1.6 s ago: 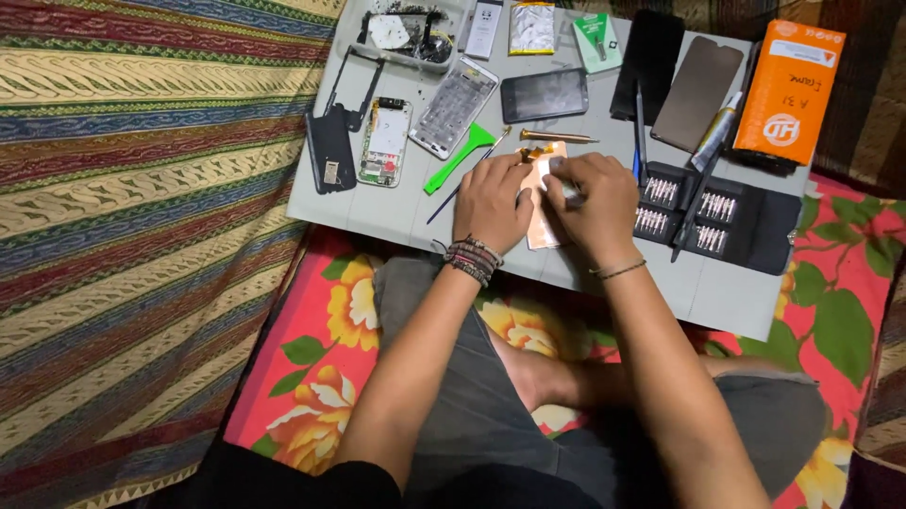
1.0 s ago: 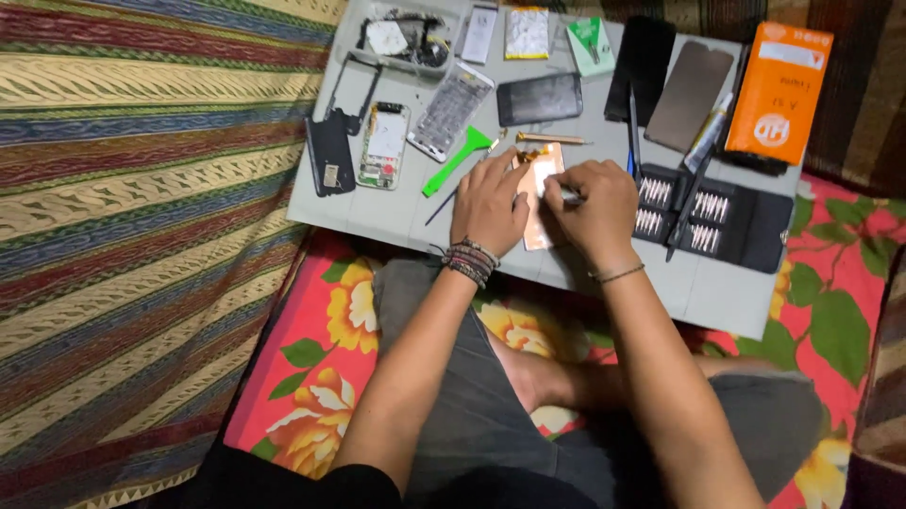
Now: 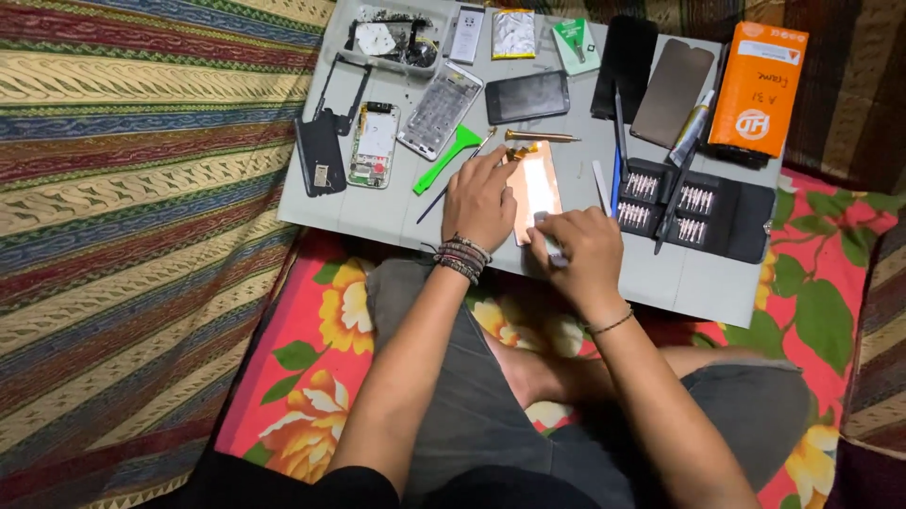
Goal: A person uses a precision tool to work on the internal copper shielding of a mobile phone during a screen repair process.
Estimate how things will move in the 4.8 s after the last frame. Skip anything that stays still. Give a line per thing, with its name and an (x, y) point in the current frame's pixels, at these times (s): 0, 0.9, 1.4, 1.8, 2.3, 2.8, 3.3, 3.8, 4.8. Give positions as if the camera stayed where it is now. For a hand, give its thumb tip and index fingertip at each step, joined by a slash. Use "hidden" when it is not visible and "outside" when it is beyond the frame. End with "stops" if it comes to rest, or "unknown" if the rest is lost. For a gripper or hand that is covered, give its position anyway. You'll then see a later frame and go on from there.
flat metal pry tool: (553, 250) (584, 182) (594, 146) (593, 136) (597, 155) stops
thin dark blue brush: (443, 194) (443, 194) (443, 194) (443, 194) (454, 192) (523, 262) (547, 239) (560, 220) (561, 218)
left hand: (508, 189)/(515, 164) (507, 189)/(512, 166) (507, 185)/(510, 169) (490, 180)/(493, 164) (446, 203)/(455, 179) (541, 258)/(543, 234) (522, 209)/(517, 173) (527, 208)/(515, 168) (526, 207)/(514, 167)
right hand: (533, 229)/(539, 225) (557, 167)/(563, 165) (566, 185)/(592, 127) (570, 175)/(578, 148) (534, 217)/(536, 202) (530, 212)/(536, 188) (531, 205)/(524, 196) (542, 196)/(536, 184) (546, 191)/(536, 182)

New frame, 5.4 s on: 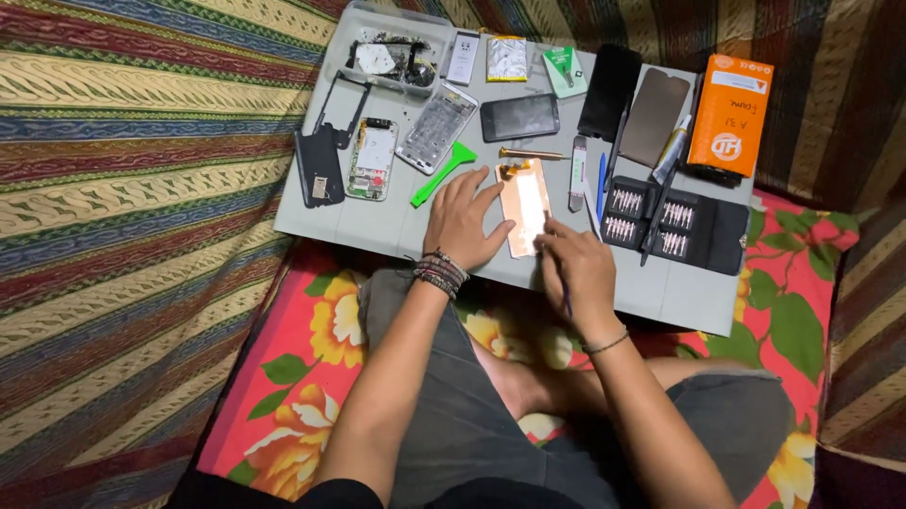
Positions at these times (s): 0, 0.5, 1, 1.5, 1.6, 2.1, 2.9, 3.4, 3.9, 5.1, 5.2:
thin dark blue brush: (559, 271) (563, 287) (567, 291) (543, 303) (557, 291) (553, 275) (560, 261) (548, 261) (530, 245) (559, 245) (564, 254)
left hand: (513, 224)/(501, 187) (512, 224)/(501, 186) (513, 223)/(502, 187) (510, 223)/(500, 187) (510, 224)/(500, 188) (493, 211)/(498, 187) (493, 213)/(499, 187) (493, 212)/(499, 188) (494, 214)/(499, 189) (511, 225)/(517, 206) (517, 226)/(521, 213)
right hand: (540, 253)/(532, 251) (543, 267)/(533, 261) (546, 263)/(536, 256) (525, 278)/(513, 268) (536, 263)/(527, 255) (535, 253)/(527, 245) (539, 232)/(530, 223) (534, 236)/(526, 220) (521, 221)/(516, 211) (529, 220)/(526, 215) (526, 224)/(524, 218)

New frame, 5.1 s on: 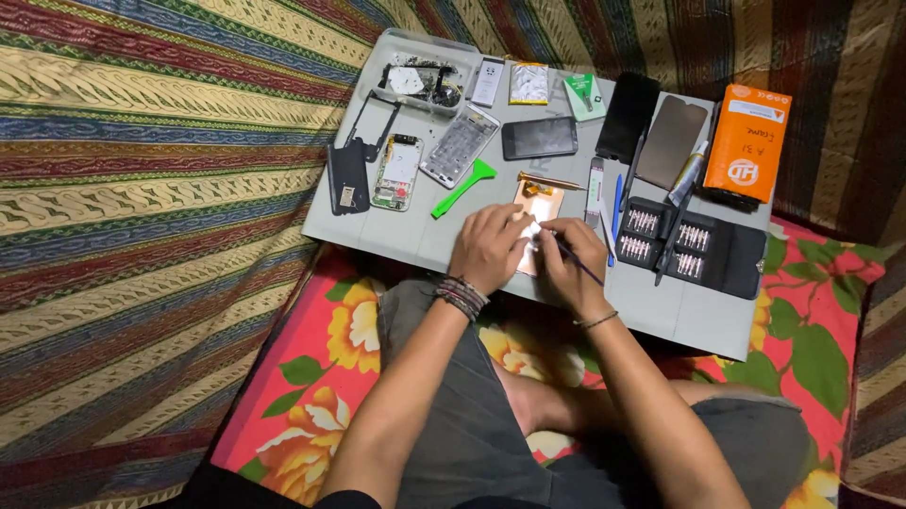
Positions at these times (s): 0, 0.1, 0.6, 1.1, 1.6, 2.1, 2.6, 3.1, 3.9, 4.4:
thin dark blue brush: (572, 256) (577, 264) (498, 236) (502, 204) (503, 216) (476, 213) (506, 212) (512, 202) (514, 202) (534, 208)
left hand: (526, 236)/(532, 218) (532, 237)/(536, 224) (520, 211)/(522, 208) (523, 221)/(524, 215) (520, 219)/(521, 216) (504, 210)/(505, 206) (525, 213)/(524, 210) (535, 208)/(536, 205) (538, 202)/(542, 200) (553, 203)/(555, 205)
right hand: (544, 231)/(541, 227) (541, 235)/(539, 230) (542, 239)/(560, 219) (546, 235)/(555, 224) (522, 248)/(523, 242) (514, 254)/(515, 242) (517, 252)/(517, 247) (530, 246)/(530, 249) (541, 243)/(541, 247) (543, 245)/(543, 247)

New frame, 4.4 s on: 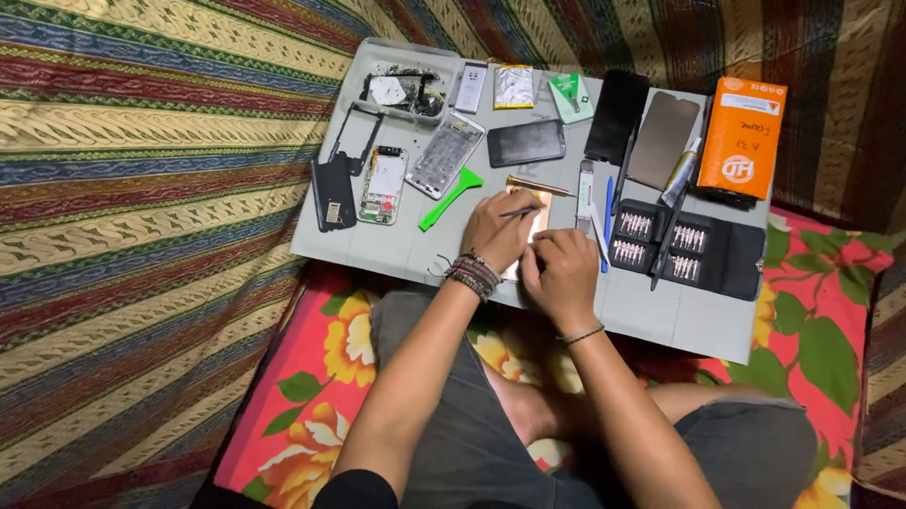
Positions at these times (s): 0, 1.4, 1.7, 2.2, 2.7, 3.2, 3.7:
thin dark blue brush: (518, 212) (477, 211) (462, 229) (468, 256) (447, 279) (443, 289) (461, 279)
left hand: (537, 206)/(540, 207) (503, 210)/(510, 208) (487, 225)/(492, 221) (485, 254)/(493, 249) (475, 269)/(481, 264) (467, 277)/(473, 273) (491, 274)/(490, 269)
right hand: (530, 248)/(531, 250) (531, 243)/(533, 253) (533, 247)/(537, 257) (530, 257)/(529, 255) (525, 258)/(525, 255) (524, 256)/(523, 253) (517, 266)/(522, 244)

